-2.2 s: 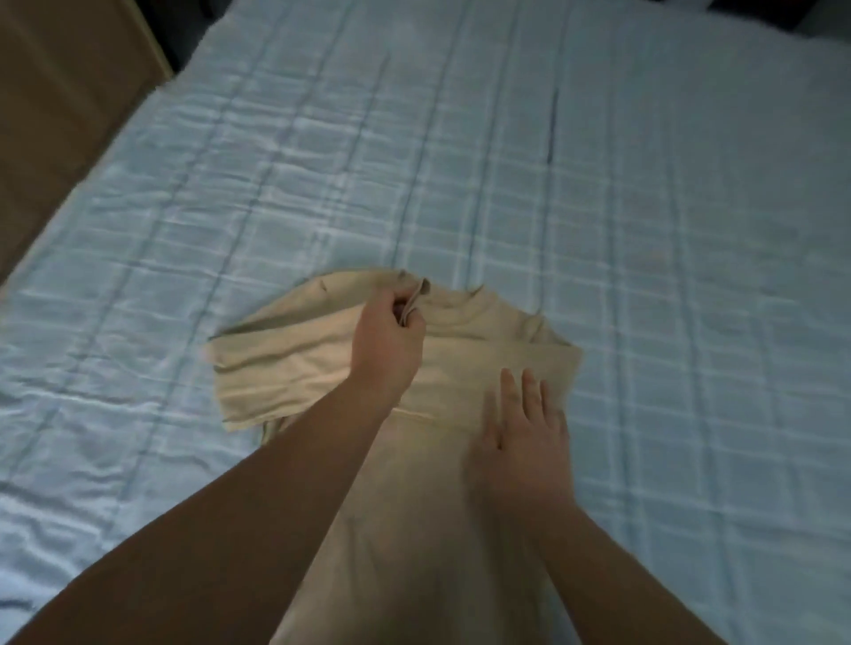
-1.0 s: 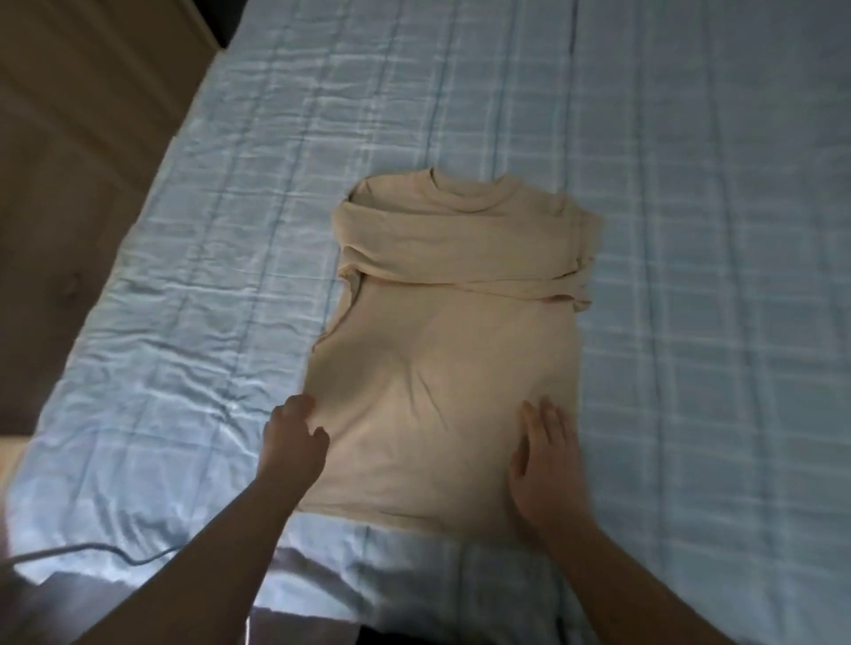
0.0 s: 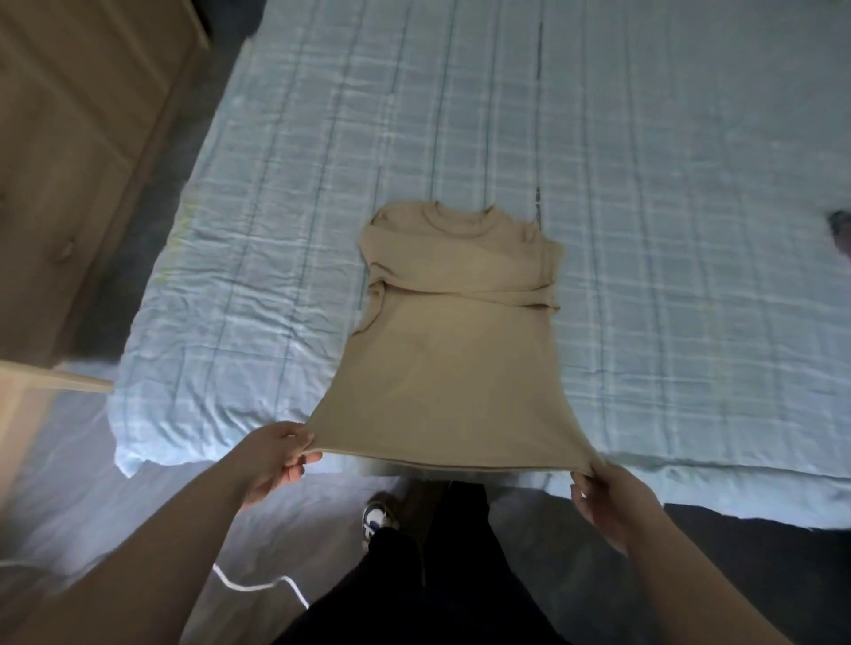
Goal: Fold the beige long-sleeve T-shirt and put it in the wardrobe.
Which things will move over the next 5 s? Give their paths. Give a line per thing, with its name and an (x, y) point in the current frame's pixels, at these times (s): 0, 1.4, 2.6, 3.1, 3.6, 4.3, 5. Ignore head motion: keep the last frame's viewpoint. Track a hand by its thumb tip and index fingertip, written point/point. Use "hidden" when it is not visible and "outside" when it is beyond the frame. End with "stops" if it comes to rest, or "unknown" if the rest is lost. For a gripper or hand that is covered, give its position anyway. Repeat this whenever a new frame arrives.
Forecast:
beige long-sleeve T-shirt: (456, 335) (461, 275) (460, 273) (468, 274) (470, 277) (455, 255) (437, 318)
left hand: (314, 435)/(318, 438) (416, 244)/(411, 226) (395, 289)/(389, 265) (454, 222)/(457, 204) (464, 221)/(461, 216) (456, 173)/(449, 175) (386, 234)/(390, 237)
right hand: (587, 467)/(582, 460) (514, 242)/(518, 226) (514, 307)/(521, 282) (459, 334)/(455, 336) (457, 325)/(460, 325) (482, 306)/(477, 300) (536, 288)/(554, 258)

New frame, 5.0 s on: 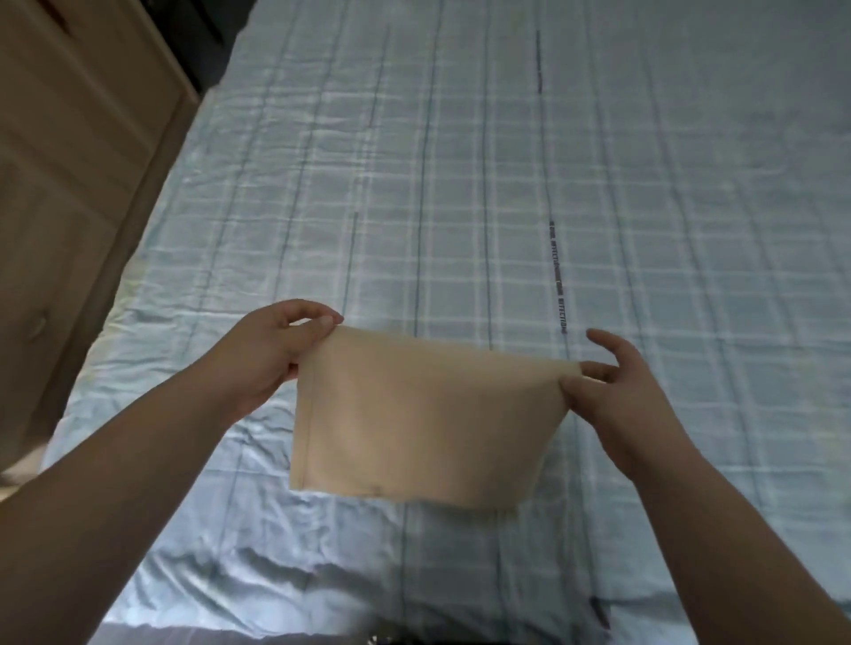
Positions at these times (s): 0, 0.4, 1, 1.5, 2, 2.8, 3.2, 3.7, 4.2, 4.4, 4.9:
beige long-sleeve T-shirt: (425, 419) (442, 356) (447, 358) (449, 357) (479, 377) (430, 346) (365, 312) (441, 351) (450, 359) (448, 356) (394, 329)
left hand: (334, 321)/(343, 323) (377, 292)/(378, 286) (434, 371)/(427, 336) (435, 373)/(435, 340) (527, 322)/(538, 313) (455, 283)/(462, 286) (383, 272)/(384, 272) (432, 328)/(446, 298) (459, 345)/(453, 310) (457, 343)/(452, 311) (363, 323)/(374, 281)
right hand: (564, 378)/(586, 329) (527, 301)/(532, 285) (479, 365)/(487, 330) (520, 375)/(538, 351) (517, 390)/(518, 389) (477, 355)/(481, 326) (316, 348)/(347, 290) (486, 365)/(479, 339) (504, 374)/(499, 334) (491, 362)/(493, 320) (370, 345)/(389, 292)

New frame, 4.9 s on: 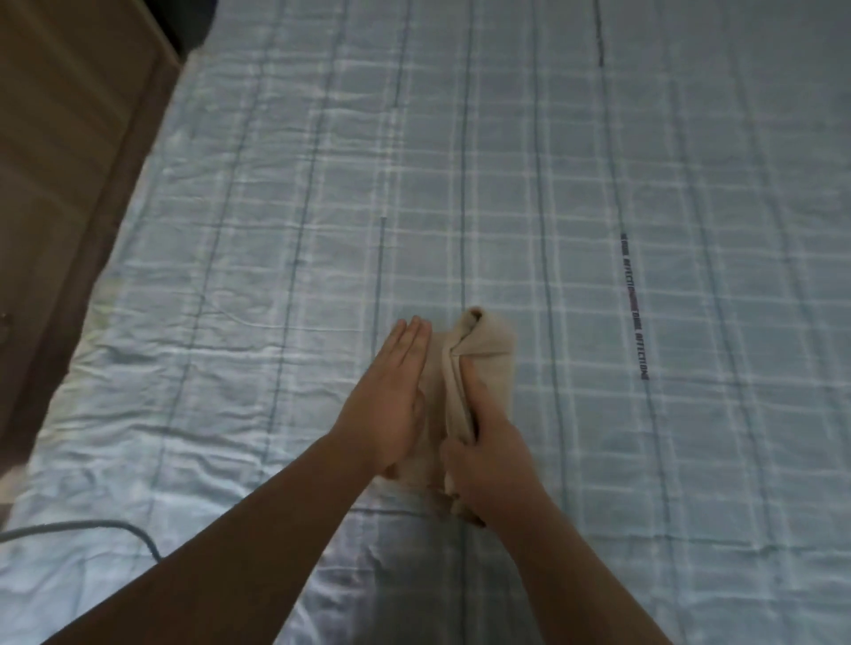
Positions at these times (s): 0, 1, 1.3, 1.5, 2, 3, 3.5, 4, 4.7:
beige long-sleeve T-shirt: (459, 399) (437, 415) (435, 409) (435, 407) (430, 412) hidden hidden hidden hidden
left hand: (411, 382)/(422, 323) (451, 386)/(447, 344) (452, 389)/(454, 342) (450, 383)/(450, 339) (415, 446)/(378, 431) unknown
right hand: (442, 443)/(453, 351) (453, 456)/(471, 404) (446, 454)/(471, 405) (443, 457)/(459, 401) (426, 452)/(441, 449) unknown

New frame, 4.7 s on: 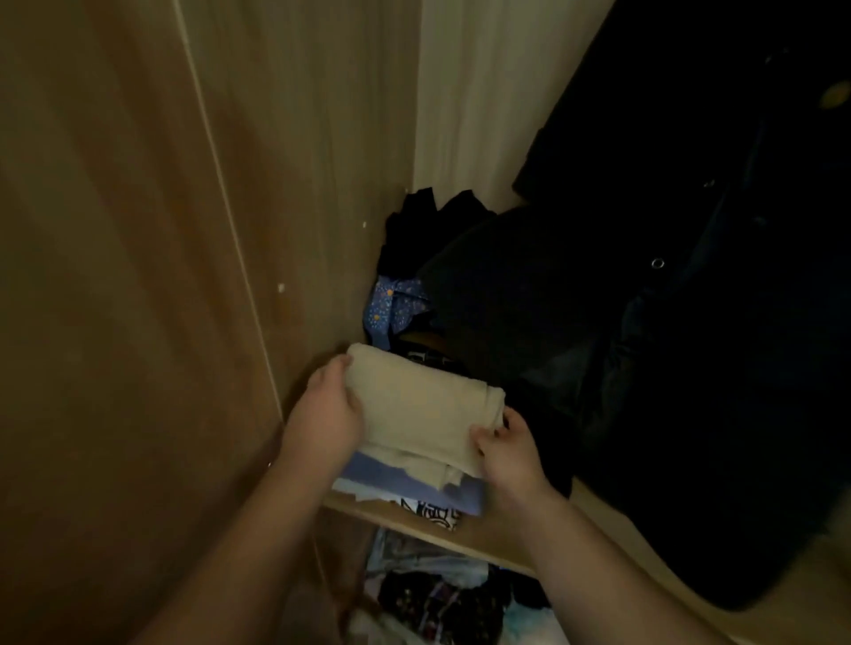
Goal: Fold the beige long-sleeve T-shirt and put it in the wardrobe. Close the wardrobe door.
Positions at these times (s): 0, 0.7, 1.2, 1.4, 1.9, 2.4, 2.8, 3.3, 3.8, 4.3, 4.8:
wooden wardrobe door with brass handle: hidden hidden hidden hidden hidden hidden hidden hidden outside outside (831, 484)
left hand: (348, 390)/(348, 358) (408, 417)/(403, 380) (413, 424)/(407, 380) (458, 458)/(445, 401) outside unknown
right hand: (477, 432)/(482, 407) (426, 439)/(433, 394) (445, 456)/(455, 403) (515, 503)/(525, 435) outside unknown

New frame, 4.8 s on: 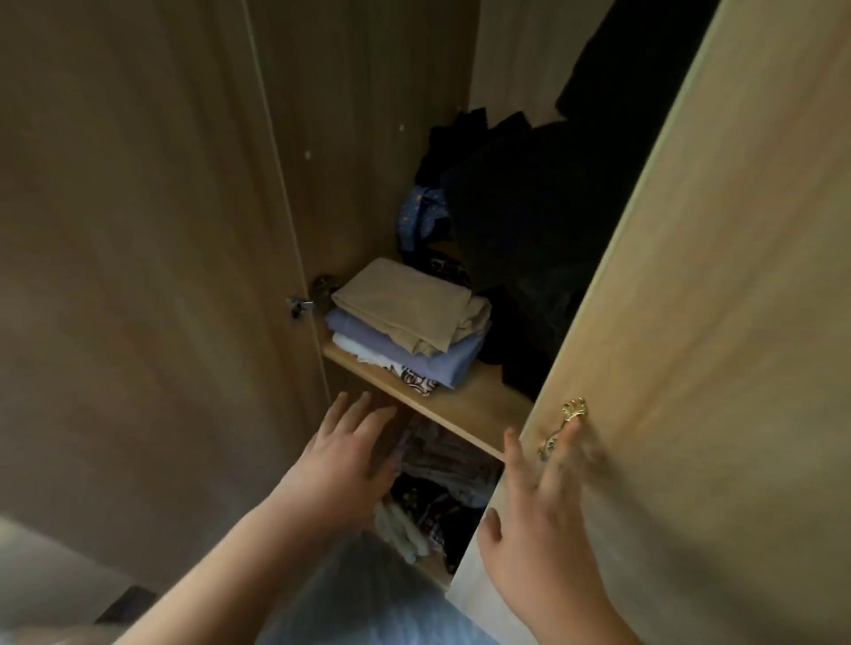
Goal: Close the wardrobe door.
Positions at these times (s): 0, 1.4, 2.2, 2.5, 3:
wooden wardrobe door with brass handle: (725, 359) (361, 572) (361, 572) (842, 350) (821, 372)
wooden wardrobe door with brass handle: (146, 293) outside (374, 237) (422, 229) (436, 231)
left hand: (395, 451)/(392, 394) outside (446, 470)/(477, 392) (492, 424)/(517, 348) (495, 426)/(529, 349)
right hand: (484, 520)/(510, 431) (179, 557)/(226, 462) (540, 568)/(584, 486) (556, 502)/(588, 416) (541, 525)/(586, 431)

